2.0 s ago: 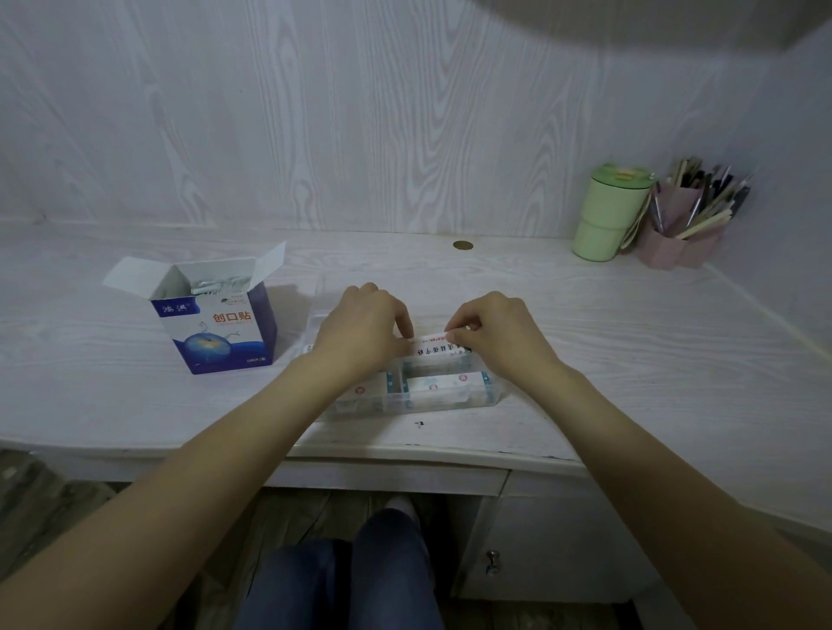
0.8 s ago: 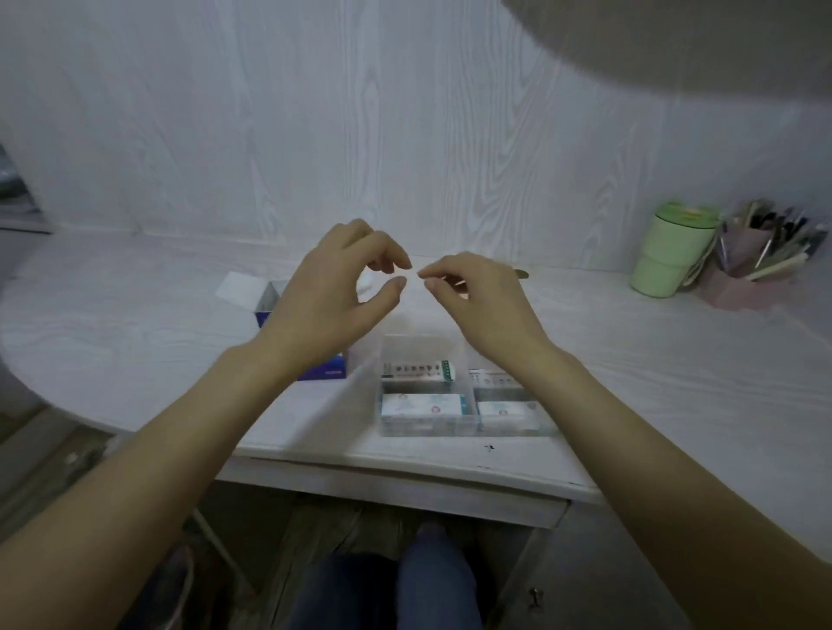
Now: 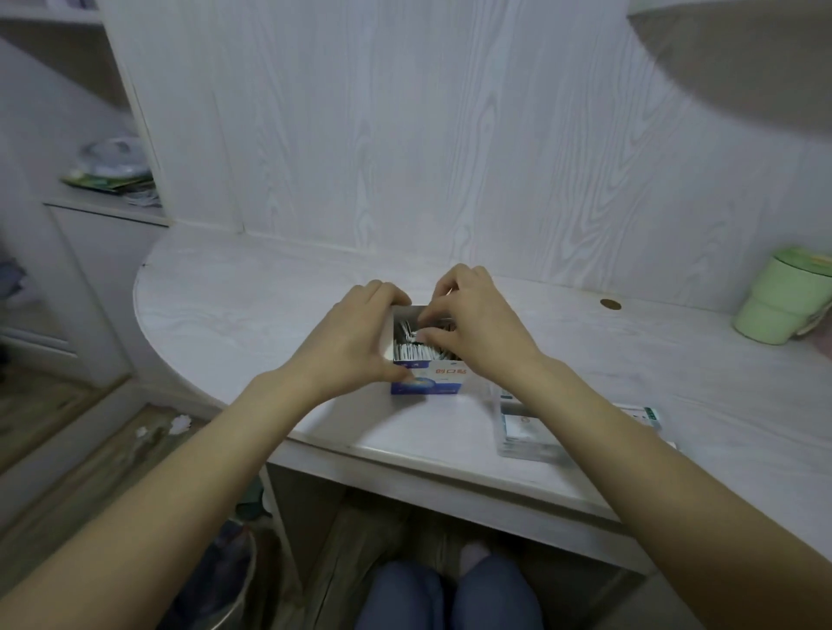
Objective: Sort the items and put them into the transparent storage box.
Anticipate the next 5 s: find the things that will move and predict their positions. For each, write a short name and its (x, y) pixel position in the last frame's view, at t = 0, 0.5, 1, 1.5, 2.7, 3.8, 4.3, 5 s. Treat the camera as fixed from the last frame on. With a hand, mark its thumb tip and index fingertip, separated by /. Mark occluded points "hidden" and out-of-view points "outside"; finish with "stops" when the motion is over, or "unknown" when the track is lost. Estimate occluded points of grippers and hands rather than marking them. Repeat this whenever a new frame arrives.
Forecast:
bunch of wrapped bandages: hidden hidden (463, 267) (569, 320) (586, 337) (582, 328) (600, 324) (603, 325)
wrapped adhesive bandage: hidden hidden hidden hidden (624, 378) (638, 415) stops
left hand: (413, 373)/(409, 305) (416, 375)/(412, 306) (434, 348)/(409, 278) (555, 296)/(578, 326) (586, 347)/(572, 327) (588, 344)/(568, 317) (601, 334)/(590, 316) (606, 327)/(598, 313)
right hand: (417, 329)/(419, 318) (436, 349)/(428, 343) (495, 241)/(492, 246) (603, 299)/(604, 299) (639, 371)/(642, 346) (640, 362)/(637, 346) (640, 336)/(628, 334) (648, 343)/(643, 331)

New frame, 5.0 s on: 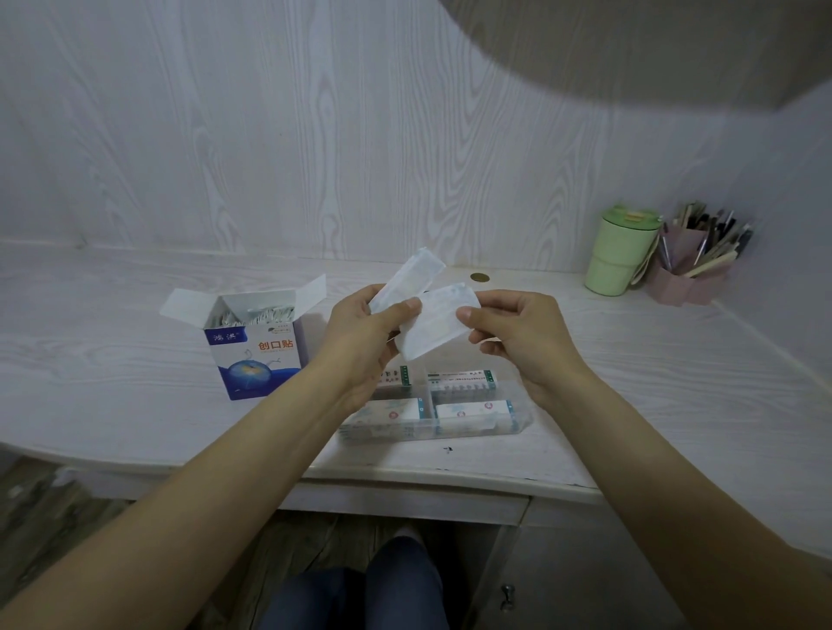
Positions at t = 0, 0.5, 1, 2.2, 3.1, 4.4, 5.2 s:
bunch of wrapped bandages: (419, 299) (407, 300) (396, 302) (401, 302) (413, 320) (412, 309) (410, 303)
wrapped adhesive bandage: (438, 330) (452, 326) (456, 331) (448, 381) (459, 380) (459, 380) hidden
wrapped adhesive bandage: hidden hidden hidden hidden (421, 341) (434, 326) (461, 372)
left hand: (418, 301)/(414, 288) (411, 304)/(408, 297) (396, 308)/(389, 299) (399, 307)/(390, 301) (397, 307)/(410, 315) (416, 315)/(413, 321) (396, 308)/(410, 305)
right hand: (458, 311)/(460, 300) (468, 310)/(476, 308) (477, 318)/(480, 316) (458, 369)/(454, 371) (436, 331)/(442, 312) (453, 321)/(458, 321) (468, 357)/(463, 355)

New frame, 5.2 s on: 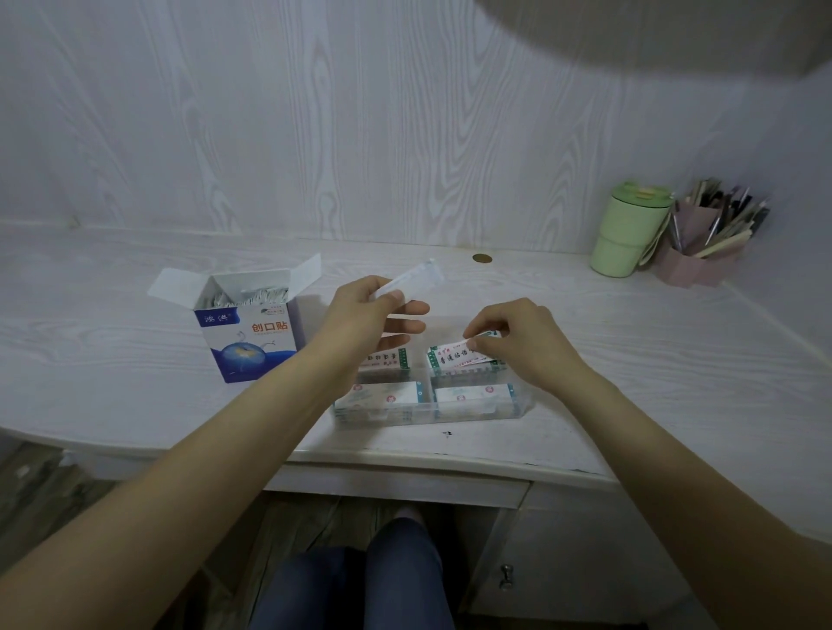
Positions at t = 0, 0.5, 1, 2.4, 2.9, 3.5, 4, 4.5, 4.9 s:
blue and white bandage carton: (248, 330) (248, 330) (248, 330) (248, 330) (248, 330) (248, 330) (248, 336) (228, 359) (226, 361)
bunch of wrapped bandages: (408, 282) (412, 280) (453, 312) (469, 359) (467, 363) (459, 361) stops
left hand: (393, 288)/(409, 285) (399, 286)/(413, 282) (454, 312)/(451, 287) (450, 349)/(456, 342) (443, 350)/(451, 344) (317, 249)/(331, 228) (251, 359)/(241, 274) (229, 395)/(220, 293) (230, 397)/(221, 297)
right hand: (469, 339)/(464, 337) (469, 348)/(460, 345) (476, 307)/(473, 298) (490, 333)/(505, 348) (487, 353)/(507, 357) (358, 250)/(349, 225) (286, 282)/(289, 279) (265, 340)/(267, 328) (257, 346)/(264, 352)

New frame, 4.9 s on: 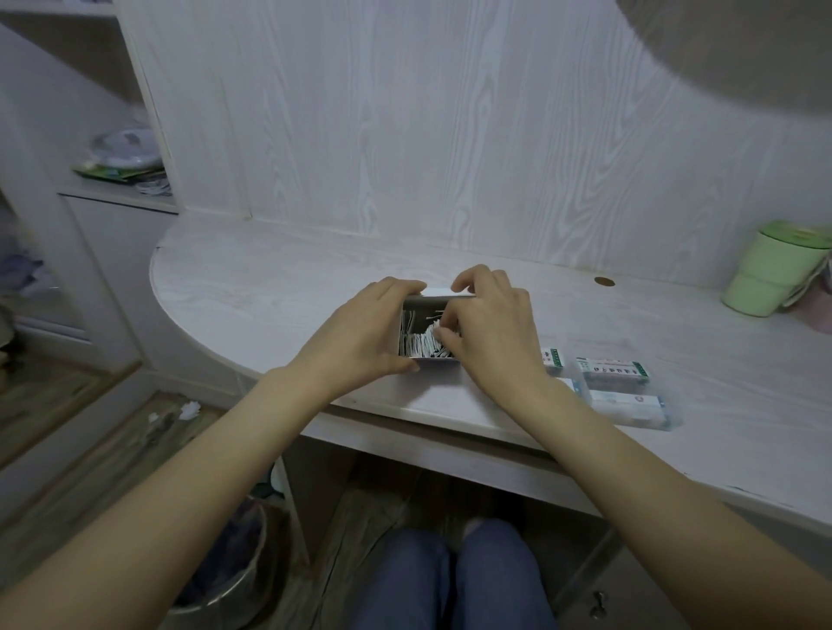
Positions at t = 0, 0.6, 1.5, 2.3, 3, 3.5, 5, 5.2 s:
blue and white bandage carton: (428, 333) (427, 327) (432, 305) stops
bunch of wrapped bandages: hidden hidden (502, 264) (563, 310) (570, 306) (561, 296) (594, 299) (562, 285)
left hand: (420, 364)/(424, 281) (421, 359)/(427, 276) (425, 295)/(427, 240) (572, 308)/(579, 316) (577, 313)/(578, 299) (562, 307)/(559, 295) (604, 310)/(605, 308) (562, 290)/(561, 291)
right hand: (444, 325)/(447, 331) (447, 318)/(450, 310) (529, 259)/(526, 267) (583, 310)/(586, 285) (600, 320)/(604, 300) (619, 312)/(615, 309) (615, 310)/(619, 296) (636, 318)/(630, 306)

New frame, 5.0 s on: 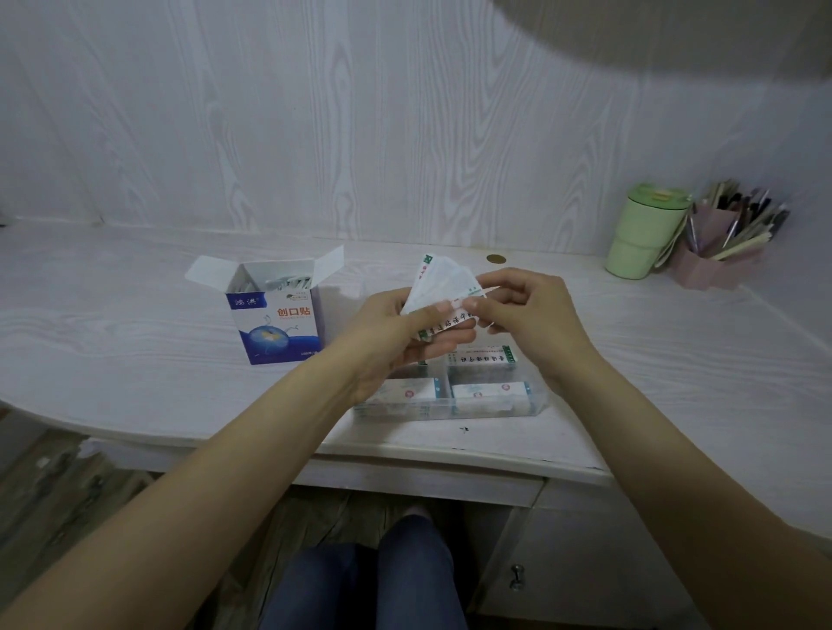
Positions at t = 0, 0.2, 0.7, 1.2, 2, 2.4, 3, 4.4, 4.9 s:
bunch of wrapped bandages: (442, 291) (414, 278) (410, 280) (420, 280) (393, 291) (398, 287) (407, 279) (408, 263) (407, 265)
wrapped adhesive bandage: (454, 316) (471, 310) (477, 354) stops
wrapped adhesive bandage: hidden hidden hidden (444, 299) (471, 281) (467, 333) (462, 339) hidden hidden
left hand: (448, 303)/(457, 299) (410, 284)/(418, 284) (407, 284)/(417, 283) (426, 300)/(434, 286) (391, 295)/(400, 292) (395, 293)/(405, 291) (404, 285)/(410, 283) (411, 269)/(418, 274) (415, 275)/(419, 273)
right hand: (464, 301)/(467, 285) (493, 305)/(486, 293) (497, 343)/(488, 340) (457, 290)/(452, 287) (485, 255)/(482, 271) (484, 324)/(477, 322) (446, 312)/(470, 345) (485, 318)/(489, 317) (484, 308)/(485, 309)

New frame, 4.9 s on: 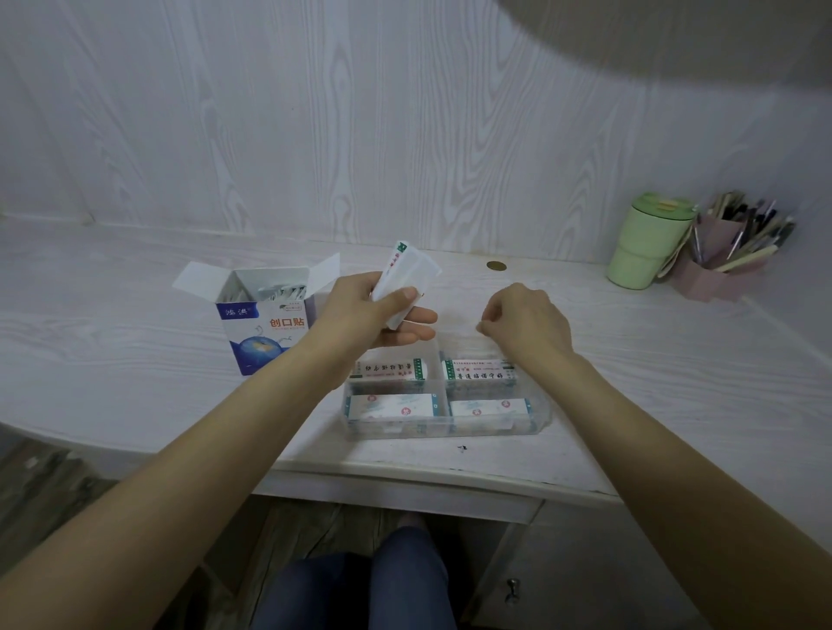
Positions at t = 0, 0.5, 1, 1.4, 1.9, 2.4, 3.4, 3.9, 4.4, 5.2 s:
bunch of wrapped bandages: (406, 277) (432, 292) (423, 283) (419, 268) (406, 264) (423, 277) (431, 275) (454, 281) (429, 276) (450, 282)
wrapped adhesive bandage: hidden hidden (455, 297) (458, 296) (468, 298) (467, 340) (471, 352) hidden hidden hidden
wrapped adhesive bandage: hidden hidden hidden hidden hidden hidden hidden (471, 305) (467, 343) (471, 352)
left hand: (414, 288)/(418, 285) (415, 285)/(444, 297) (426, 288)/(439, 294) (415, 276)/(429, 282) (401, 269)/(418, 274) (413, 277)/(428, 295) (422, 282)/(431, 297) (442, 286)/(457, 302) (413, 276)/(427, 286) (438, 279)/(439, 296)
right hand: (484, 319)/(485, 321) (442, 296)/(446, 281) (460, 291)/(479, 288) (474, 277)/(467, 286) (476, 300)/(477, 286) (480, 328)/(471, 326) (476, 301)/(467, 301) (481, 296)/(485, 289) (479, 334)/(480, 336) (500, 240)/(464, 291)

